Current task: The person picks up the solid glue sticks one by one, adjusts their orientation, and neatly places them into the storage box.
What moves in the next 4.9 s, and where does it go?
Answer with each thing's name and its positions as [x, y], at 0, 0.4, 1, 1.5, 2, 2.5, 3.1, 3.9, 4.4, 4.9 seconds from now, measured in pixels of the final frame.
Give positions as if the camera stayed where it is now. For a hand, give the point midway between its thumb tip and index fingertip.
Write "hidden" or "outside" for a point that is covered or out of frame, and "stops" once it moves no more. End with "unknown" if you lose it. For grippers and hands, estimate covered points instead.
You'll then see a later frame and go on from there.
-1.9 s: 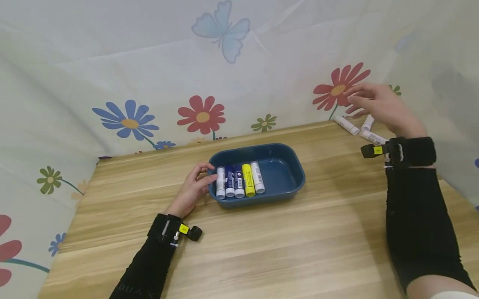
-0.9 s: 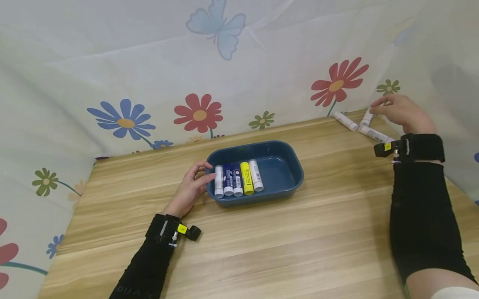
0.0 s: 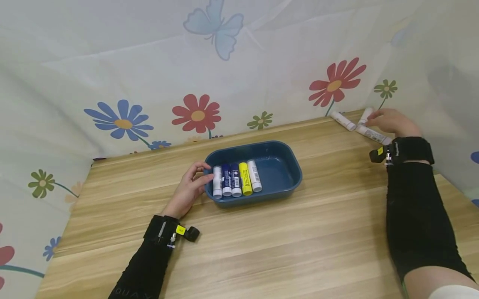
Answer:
white glue stick: [373, 135] [373, 135] [373, 135] [371, 136] [369, 136] [368, 135] [360, 124] [344, 111] [322, 113] [299, 120]
right hand: [366, 122] [365, 126] [365, 128] [364, 130] [364, 133] [364, 132] [354, 118] [342, 103] [318, 108] [296, 115]

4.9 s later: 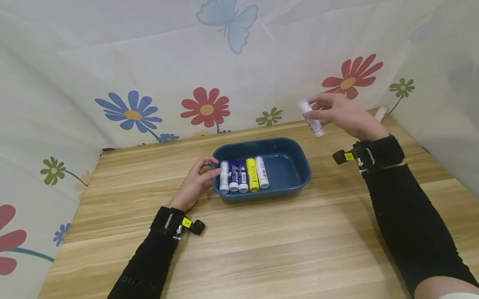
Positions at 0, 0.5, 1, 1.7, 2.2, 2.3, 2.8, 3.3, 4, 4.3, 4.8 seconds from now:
white glue stick: [312, 118] [303, 122] [290, 130] [280, 137] [273, 149] [273, 153] [274, 162] [273, 168] [270, 173] stops
right hand: [308, 112] [300, 115] [289, 122] [274, 127] [266, 140] [266, 144] [267, 154] stops

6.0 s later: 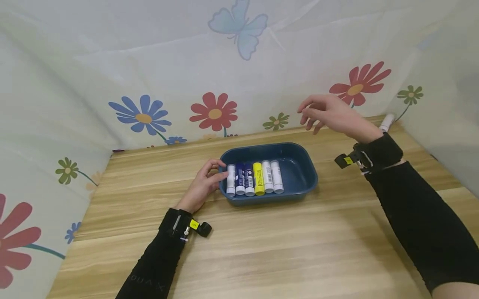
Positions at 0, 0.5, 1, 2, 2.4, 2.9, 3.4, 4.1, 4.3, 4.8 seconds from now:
white glue stick: [362, 126] [362, 126] [362, 126] [362, 126] [362, 126] [362, 126] [358, 127] [360, 137] [360, 137] [355, 128]
right hand: [302, 115] [325, 104] [352, 97] [361, 108] [357, 113] [352, 119] [352, 126] [352, 135] [352, 134] [346, 123]

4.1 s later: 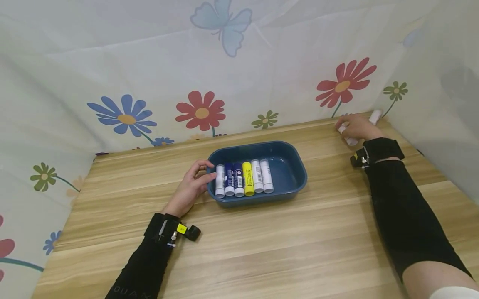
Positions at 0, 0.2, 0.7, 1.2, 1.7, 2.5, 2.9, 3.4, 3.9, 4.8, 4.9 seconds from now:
white glue stick: [347, 134] [347, 133] [342, 124] [327, 118] [303, 123] [285, 137] [284, 145] [281, 151] [282, 155] stops
right hand: [340, 132] [340, 131] [334, 120] [321, 114] [301, 120] [283, 135] [280, 144] [278, 150] [279, 156] [276, 156] [275, 155]

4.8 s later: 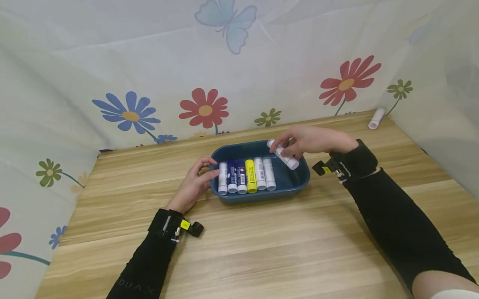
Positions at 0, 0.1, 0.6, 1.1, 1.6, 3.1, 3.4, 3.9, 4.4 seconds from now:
white glue stick: [283, 154] [282, 152] [283, 160] [281, 166] [281, 169] [276, 176] [285, 174] stops
right hand: [279, 154] [278, 153] [277, 157] [277, 163] [278, 165] [271, 161] [268, 157] [282, 137] [313, 114]

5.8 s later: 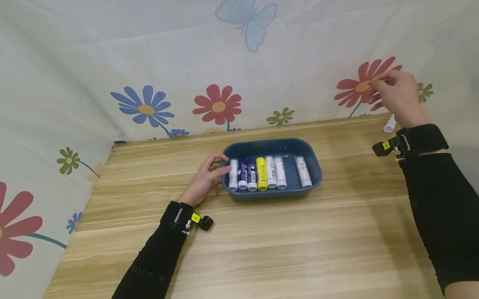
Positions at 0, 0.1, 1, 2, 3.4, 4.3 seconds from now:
right hand: [370, 85] [371, 87] [394, 99] [393, 112] [391, 128] [384, 124]

